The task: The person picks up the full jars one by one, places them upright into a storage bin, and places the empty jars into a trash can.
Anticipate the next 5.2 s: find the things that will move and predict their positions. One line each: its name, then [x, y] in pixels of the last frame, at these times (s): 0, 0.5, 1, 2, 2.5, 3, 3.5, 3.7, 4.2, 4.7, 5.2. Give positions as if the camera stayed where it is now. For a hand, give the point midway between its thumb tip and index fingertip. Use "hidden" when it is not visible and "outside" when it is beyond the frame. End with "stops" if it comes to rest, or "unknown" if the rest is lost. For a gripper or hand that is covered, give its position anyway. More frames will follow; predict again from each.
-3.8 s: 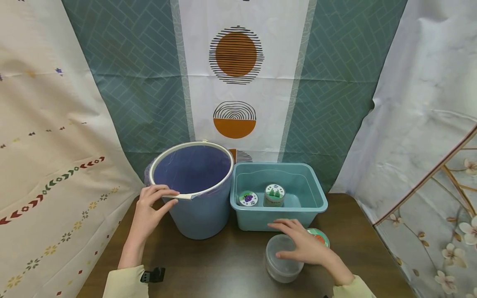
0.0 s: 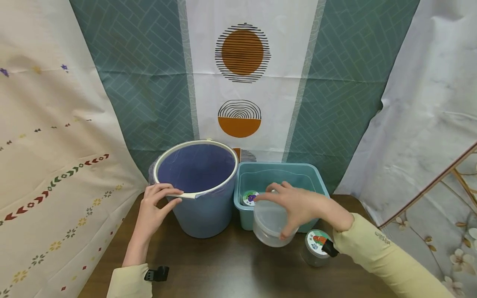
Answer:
wide clear plastic jar: [274, 220] [249, 163] [215, 150] [190, 160] [187, 164] [197, 189] stops
right hand: [265, 219] [238, 160] [202, 146] [177, 155] [174, 158] unknown

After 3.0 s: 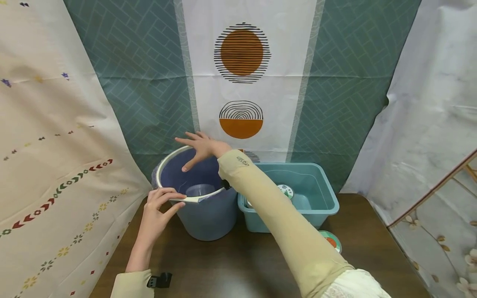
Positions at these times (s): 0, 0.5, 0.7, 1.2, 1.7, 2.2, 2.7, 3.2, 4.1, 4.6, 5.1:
small clear jar with orange and green picture lid: [331, 244] [331, 244] [331, 244] [331, 244] [331, 244] [331, 244] [331, 244] [331, 244] [321, 249] stops

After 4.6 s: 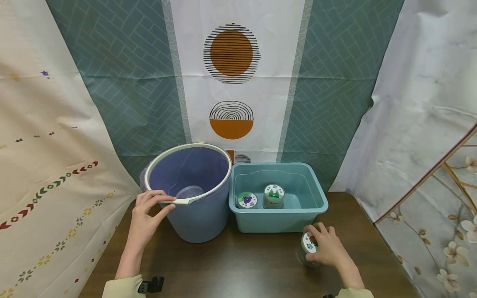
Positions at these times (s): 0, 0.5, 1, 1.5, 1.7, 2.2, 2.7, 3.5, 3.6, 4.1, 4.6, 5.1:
small clear jar with orange and green picture lid: [312, 248] [311, 248] [307, 246] [298, 228] [294, 217] [269, 190] [237, 163] [211, 158] [211, 159] [213, 160] [214, 162] [206, 187]
right hand: [305, 245] [304, 245] [301, 241] [292, 223] [286, 213] [261, 187] [227, 160] [199, 152] [199, 153] [202, 156] [202, 157] [202, 153]

